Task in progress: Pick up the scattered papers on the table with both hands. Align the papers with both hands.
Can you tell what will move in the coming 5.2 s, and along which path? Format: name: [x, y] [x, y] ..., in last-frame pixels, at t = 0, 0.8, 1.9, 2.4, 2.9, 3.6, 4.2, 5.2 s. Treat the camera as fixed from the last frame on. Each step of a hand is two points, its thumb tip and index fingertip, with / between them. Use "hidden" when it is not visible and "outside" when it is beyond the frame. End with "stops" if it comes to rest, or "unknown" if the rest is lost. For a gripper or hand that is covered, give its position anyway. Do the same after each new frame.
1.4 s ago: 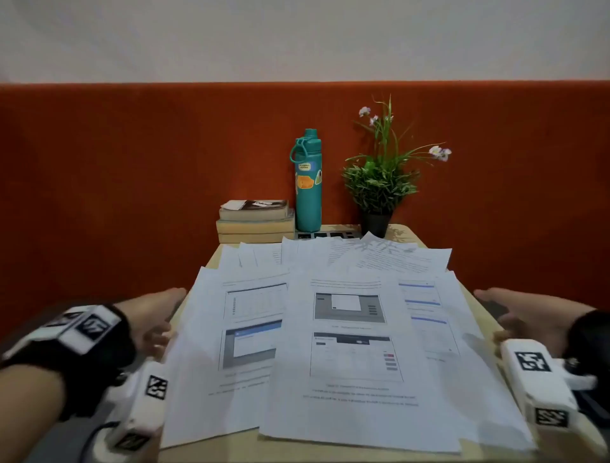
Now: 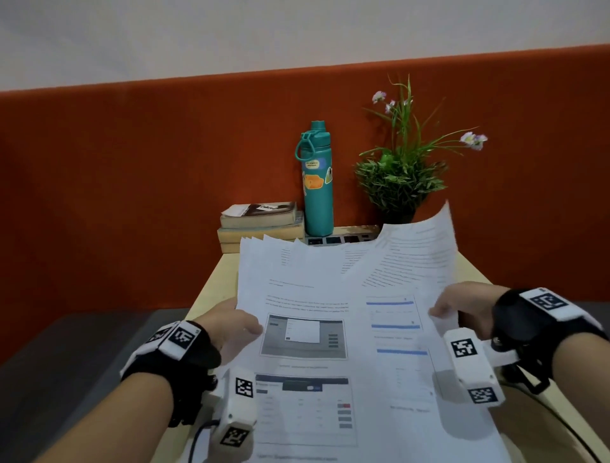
stack of white printed papers: [345, 339] [343, 339] [338, 340] [328, 339] [331, 266] [332, 227] [317, 239] [320, 216]
left hand: [259, 333]/[269, 315] [273, 324]/[266, 305] [281, 315]/[280, 292] [277, 330]/[289, 309] [290, 244]/[279, 226] [286, 185]/[264, 165] [260, 213]/[265, 184] [273, 169]/[248, 151]
right hand: [425, 327]/[430, 320] [413, 249]/[439, 262] [374, 302]/[379, 299] [349, 308]/[359, 300] [373, 237]/[372, 226] [393, 148]/[406, 141] [388, 175]/[378, 166] [380, 134]/[393, 145]

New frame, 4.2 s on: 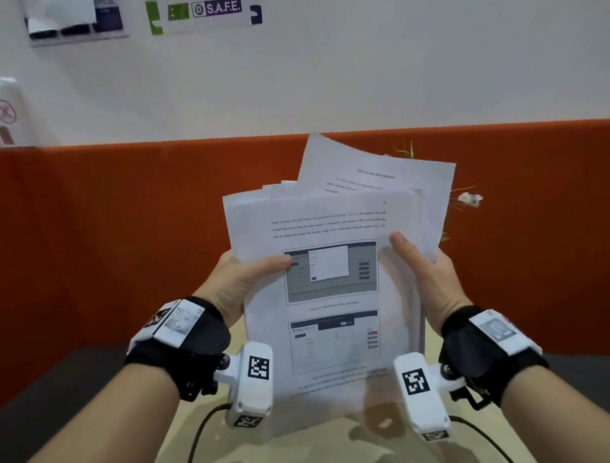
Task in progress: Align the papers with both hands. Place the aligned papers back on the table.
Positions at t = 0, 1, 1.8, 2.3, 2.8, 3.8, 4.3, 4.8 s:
stack of white printed papers: [335, 286] [340, 268] [335, 283] [332, 242] [337, 256] [330, 306] [346, 267] [351, 281]
left hand: [288, 263]/[292, 237] [301, 227]/[281, 213] [366, 229]/[350, 157] [296, 184]/[288, 171] [257, 244]/[257, 237] [257, 303]/[255, 289] [282, 205]/[250, 163] [289, 290]/[288, 273]
right hand: [394, 236]/[386, 224] [387, 206]/[397, 212] [361, 256]/[364, 245] [394, 267]/[419, 258] [406, 260]/[416, 246] [405, 292]/[417, 279] [388, 246]/[382, 246] [394, 278]/[392, 271]

